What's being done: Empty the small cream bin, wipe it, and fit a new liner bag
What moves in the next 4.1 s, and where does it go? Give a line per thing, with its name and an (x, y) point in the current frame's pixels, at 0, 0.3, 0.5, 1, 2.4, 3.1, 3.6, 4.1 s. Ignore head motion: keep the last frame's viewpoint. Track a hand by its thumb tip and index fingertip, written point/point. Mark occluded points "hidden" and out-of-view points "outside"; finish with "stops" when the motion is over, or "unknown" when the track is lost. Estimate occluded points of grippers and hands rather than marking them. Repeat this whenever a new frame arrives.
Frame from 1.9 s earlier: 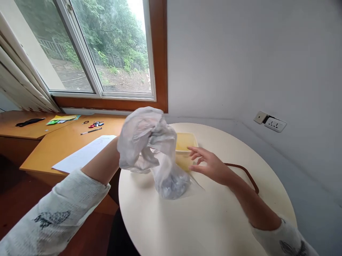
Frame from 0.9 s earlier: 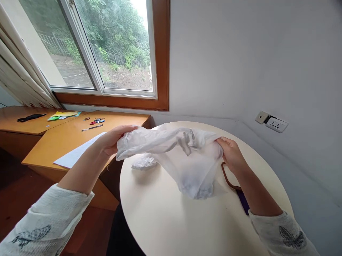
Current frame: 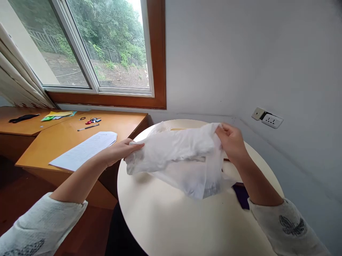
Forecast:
white plastic bag with crumpled paper: (182, 158) (180, 160) (176, 170) (174, 191) (173, 169) (170, 183) (180, 186) (188, 148)
left hand: (147, 148)/(140, 153) (146, 153)/(143, 161) (145, 155)/(144, 160) (147, 177)/(150, 152) (148, 154)/(152, 158) (143, 181)/(154, 153) (160, 192)/(169, 195) (181, 127)/(187, 128)
right hand: (218, 126)/(218, 134) (206, 124)/(207, 135) (200, 138)/(200, 142) (218, 176)/(216, 174) (227, 149)/(227, 152) (206, 173)/(201, 156) (193, 180)/(191, 166) (203, 136)/(208, 142)

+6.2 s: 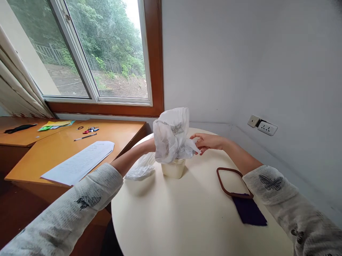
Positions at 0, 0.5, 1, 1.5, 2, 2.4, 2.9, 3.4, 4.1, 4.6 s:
white plastic bag with crumpled paper: (174, 137) (170, 139) (167, 137) (166, 138) (167, 138) (170, 133) (172, 168) (175, 159) (176, 165) (181, 178)
left hand: (169, 149)/(171, 146) (169, 149)/(172, 145) (165, 136)/(166, 137) (161, 131)/(163, 133) (163, 135)/(163, 135) unknown
right hand: (193, 147)/(190, 141) (181, 143)/(180, 142) (185, 136)/(184, 138) (181, 157)/(183, 154) (173, 138)/(179, 127) (208, 115)/(209, 114) (214, 173)/(212, 171) (183, 184)/(189, 153) (193, 162)/(192, 151) (212, 163)/(207, 162)

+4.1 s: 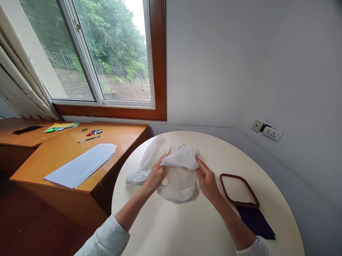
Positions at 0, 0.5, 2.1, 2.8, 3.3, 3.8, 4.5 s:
white plastic bag with crumpled paper: (179, 171) (184, 185) (188, 188) (190, 189) (187, 187) (190, 188) (194, 189)
left hand: (168, 160)/(174, 154) (169, 165)/(175, 166) (169, 173)/(169, 172) (175, 196)/(176, 204) (168, 203)/(167, 209) (184, 188)/(186, 180) (182, 193)/(178, 193)
right hand: (196, 168)/(195, 156) (216, 170)/(211, 169) (200, 163)/(200, 165) (205, 194)/(211, 197) (212, 200)/(217, 206) (201, 156)/(196, 158) (206, 154)/(208, 157)

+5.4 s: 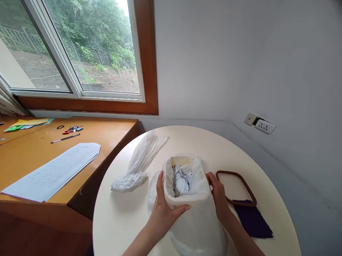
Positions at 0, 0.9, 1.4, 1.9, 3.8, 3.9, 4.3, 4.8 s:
left hand: (186, 204)/(159, 171) (192, 153)/(190, 153) (185, 151)/(178, 157) (187, 148)/(186, 150) unknown
right hand: (204, 181)/(207, 188) (217, 183)/(219, 195) (227, 187)/(228, 199) (216, 181)/(218, 190) (202, 158)/(198, 162) (202, 157)/(198, 161) (202, 159)/(201, 163) (200, 168)/(199, 171)

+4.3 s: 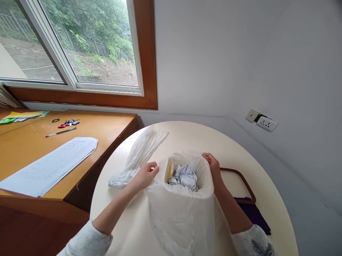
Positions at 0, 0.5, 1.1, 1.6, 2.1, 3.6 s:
white plastic bag with crumpled paper: (183, 199) (185, 200) (185, 201) (187, 200) (187, 198) (194, 206)
left hand: (162, 168)/(155, 174) (163, 176)/(160, 182) (166, 192)/(173, 178) (161, 203)/(175, 195) (160, 208)/(175, 208) (182, 201)/(187, 189)
right hand: (203, 156)/(201, 160) (201, 165)/(199, 168) (196, 207)/(208, 187) (209, 202)/(212, 207) (214, 194)/(215, 199) (184, 162)/(182, 169)

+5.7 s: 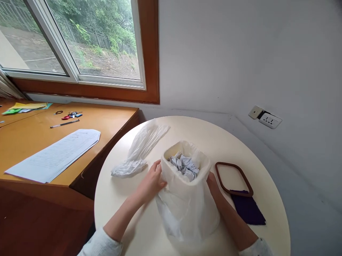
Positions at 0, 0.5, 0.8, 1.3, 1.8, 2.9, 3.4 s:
white plastic bag with crumpled paper: (186, 191) (189, 193) (187, 186) (189, 186) (181, 183) stops
small cream bin: (185, 179) (186, 178) (184, 173) (185, 171) stops
brown bin rim ring: (234, 178) (234, 178) (234, 178) (234, 178) (235, 180) (190, 151) (188, 153)
left hand: (167, 181)/(169, 162) (193, 195)/(161, 158) (186, 188)/(164, 156) (178, 188)/(171, 160) (174, 178)/(174, 164) (175, 139)/(175, 131) (175, 144)/(176, 144)
right hand: (199, 171)/(195, 176) (200, 180)/(195, 173) (195, 185)/(192, 175) (237, 188)/(229, 181) (232, 192)/(227, 189) (189, 169)/(188, 177) (194, 162)/(189, 148)

